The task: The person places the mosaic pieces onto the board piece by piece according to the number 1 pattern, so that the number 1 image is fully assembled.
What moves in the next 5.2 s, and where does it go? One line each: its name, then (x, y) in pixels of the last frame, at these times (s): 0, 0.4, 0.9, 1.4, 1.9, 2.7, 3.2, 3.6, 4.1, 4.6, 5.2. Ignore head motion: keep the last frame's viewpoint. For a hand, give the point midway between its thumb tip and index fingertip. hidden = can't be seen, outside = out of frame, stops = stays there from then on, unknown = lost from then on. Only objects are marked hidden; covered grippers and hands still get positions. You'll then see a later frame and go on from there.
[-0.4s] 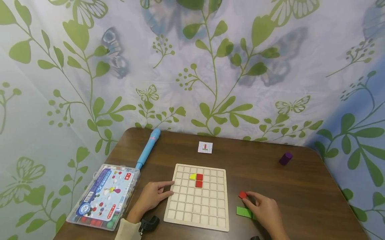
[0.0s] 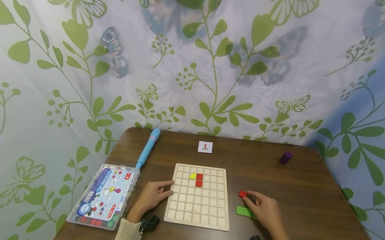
red square mosaic tile: (242, 194) (242, 192) (239, 189) (230, 183) (221, 177) (207, 177) (202, 183) (199, 187) (199, 190) stops
right hand: (248, 197) (248, 195) (244, 192) (235, 186) (226, 180) (210, 180) (206, 185) (203, 189) (203, 192) stops

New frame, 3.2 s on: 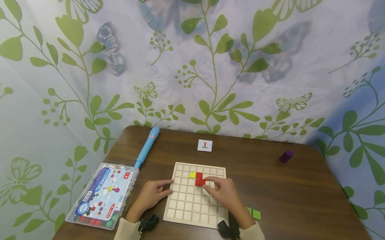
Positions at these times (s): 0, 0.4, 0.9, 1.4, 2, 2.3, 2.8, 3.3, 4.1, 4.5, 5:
red square mosaic tile: (202, 182) (199, 186) (198, 189) stops
right hand: (206, 184) (202, 188) (203, 191) (202, 191) (202, 192) (202, 191) (202, 191) (205, 195) (241, 207) (263, 216) (264, 218)

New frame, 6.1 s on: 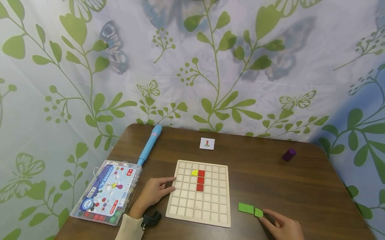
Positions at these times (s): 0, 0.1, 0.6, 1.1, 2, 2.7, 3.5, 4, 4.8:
green square mosaic tile: (259, 213) (259, 213) (255, 206) (241, 191) (203, 188) (192, 194) stops
right hand: (265, 216) (266, 215) (262, 210) (246, 195) (207, 191) (195, 195) stops

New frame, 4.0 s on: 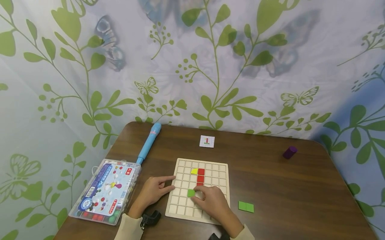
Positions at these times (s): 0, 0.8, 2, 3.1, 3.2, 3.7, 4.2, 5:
right hand: (195, 195) (195, 195) (228, 194) (258, 209) (257, 210) (256, 211) (257, 212) (258, 209)

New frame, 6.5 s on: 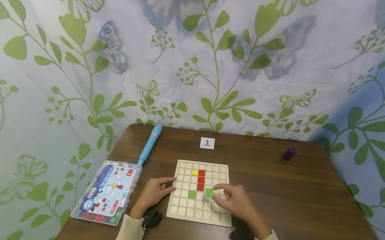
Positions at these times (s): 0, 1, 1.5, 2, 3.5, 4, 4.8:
green square mosaic tile: (209, 193) (200, 195) stops
right hand: (215, 196) (205, 198) unknown

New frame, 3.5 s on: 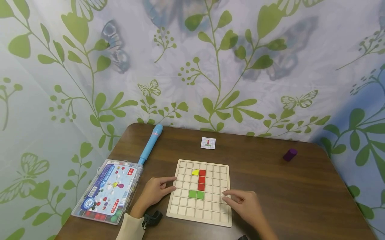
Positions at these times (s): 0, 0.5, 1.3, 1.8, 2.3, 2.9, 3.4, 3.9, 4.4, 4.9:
green square mosaic tile: (243, 207) (243, 207) (243, 207) (243, 206) (242, 206) (242, 207) (245, 202) (244, 199) (241, 198) (228, 197)
right hand: (226, 198) (252, 205) (251, 209) (249, 210) (247, 209) (247, 209) (250, 206) (250, 203) (246, 202) (232, 199)

